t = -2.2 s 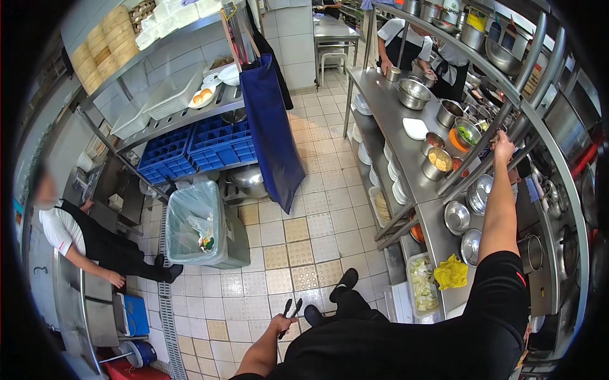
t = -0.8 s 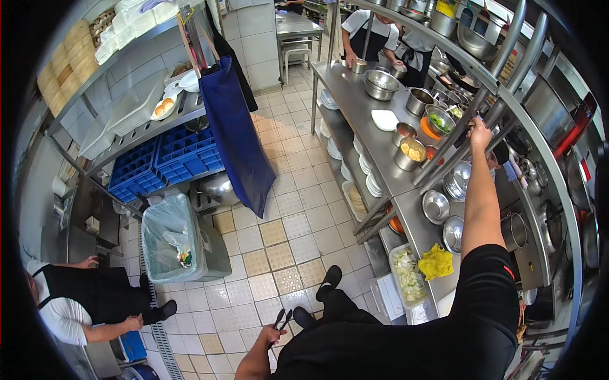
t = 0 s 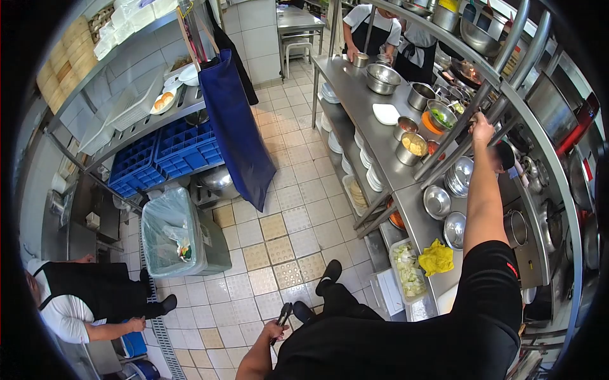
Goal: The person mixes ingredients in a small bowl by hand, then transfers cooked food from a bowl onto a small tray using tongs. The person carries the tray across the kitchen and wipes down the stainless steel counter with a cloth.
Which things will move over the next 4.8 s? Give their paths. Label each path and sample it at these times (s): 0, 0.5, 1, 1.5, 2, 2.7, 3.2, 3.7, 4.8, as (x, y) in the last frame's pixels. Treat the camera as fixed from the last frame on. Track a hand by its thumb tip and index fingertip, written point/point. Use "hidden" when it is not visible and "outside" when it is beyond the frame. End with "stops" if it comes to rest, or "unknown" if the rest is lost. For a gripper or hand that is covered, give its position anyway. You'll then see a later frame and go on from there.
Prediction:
metal tongs: (283, 318) (272, 314) (280, 313) (275, 314) (278, 320) (272, 313) (282, 323) (330, 210) hidden
left hand: (289, 329)/(283, 329) (279, 324)/(275, 324) (286, 323)/(278, 323) (283, 324)/(275, 324) (286, 329)/(278, 331) (281, 321)/(274, 323) (288, 330)/(283, 331) (330, 227)/(323, 226) (393, 77)/(388, 84)

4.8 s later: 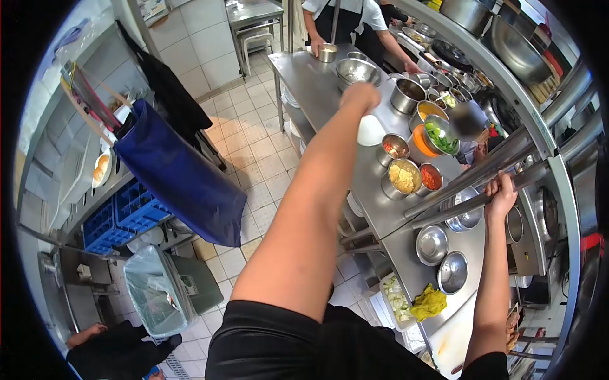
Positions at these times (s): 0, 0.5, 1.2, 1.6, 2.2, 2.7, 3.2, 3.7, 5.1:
metal tongs: hidden (263, 246) (261, 234) (236, 245) (251, 238) (257, 193) (284, 123) (297, 88) (290, 80)
left hand: (376, 94)/(369, 104) (270, 254)/(262, 259) (263, 243)/(256, 246) (241, 253)/(234, 257) (253, 248)/(243, 249) (257, 206)/(250, 207) (285, 136)/(276, 130) (294, 100)/(292, 91) (284, 89)/(281, 78)
right hand: (505, 170)/(503, 177) (506, 175)/(504, 181) (509, 176)/(506, 185) (509, 176)/(505, 184) (509, 178)/(506, 185) (509, 183)/(508, 187) (512, 200)/(511, 202) (517, 211)/(511, 214) (513, 212)/(508, 214)

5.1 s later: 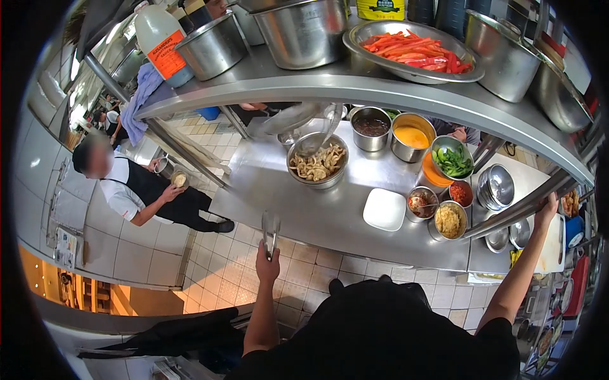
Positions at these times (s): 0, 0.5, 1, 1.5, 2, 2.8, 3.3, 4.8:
metal tongs: (270, 235) (298, 168) (315, 162) (301, 154) (360, 184) (308, 161) (314, 160) (323, 165)
left hand: (277, 249)/(260, 240) (287, 168)/(296, 157) (312, 173)/(313, 169) (295, 168)/(293, 152) (347, 199)/(346, 182) (304, 169)/(296, 149) (312, 168)/(304, 166) (323, 181)/(313, 165)
right hand: (551, 188)/(548, 193) (550, 188)/(546, 193) (549, 187)/(544, 194) (517, 231)/(522, 236) (391, 224)/(394, 228) (535, 229)/(550, 212) (550, 190)/(544, 191) (551, 189)/(545, 190)

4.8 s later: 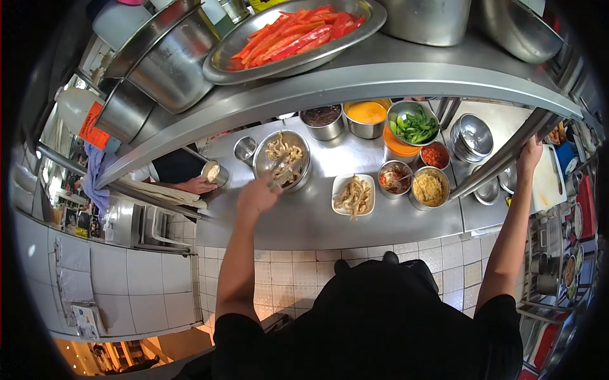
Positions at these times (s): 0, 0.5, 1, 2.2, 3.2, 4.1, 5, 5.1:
metal tongs: (279, 174) (279, 164) (322, 181) (289, 160) (349, 187) (365, 171) (323, 157) (296, 149)
left hand: (282, 190)/(269, 177) (281, 172)/(273, 167) (312, 197)/(309, 181) (286, 170)/(280, 165) (340, 201)/(333, 182) (363, 165)/(361, 161) (304, 160)/(306, 155) (280, 156)/(284, 148)

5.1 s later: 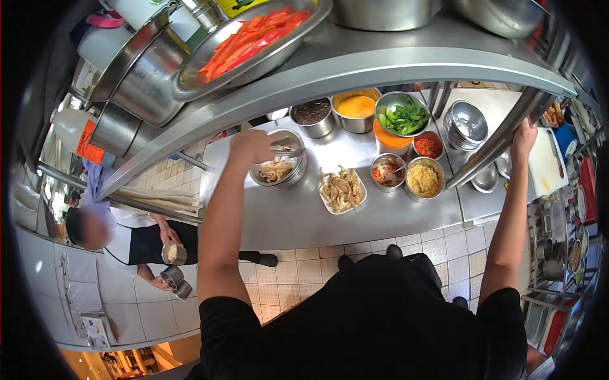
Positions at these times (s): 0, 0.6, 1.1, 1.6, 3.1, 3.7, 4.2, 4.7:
metal tongs: (285, 149) (276, 167) (262, 156) (325, 193) (286, 164) (291, 162) (303, 172) (323, 193)
left hand: (269, 158)/(273, 149) (263, 168)/(265, 163) (253, 170)/(256, 156) (315, 207)/(317, 195) (279, 179)/(279, 161) (283, 174)/(280, 163) (290, 186)/(291, 171) (313, 212)/(310, 192)

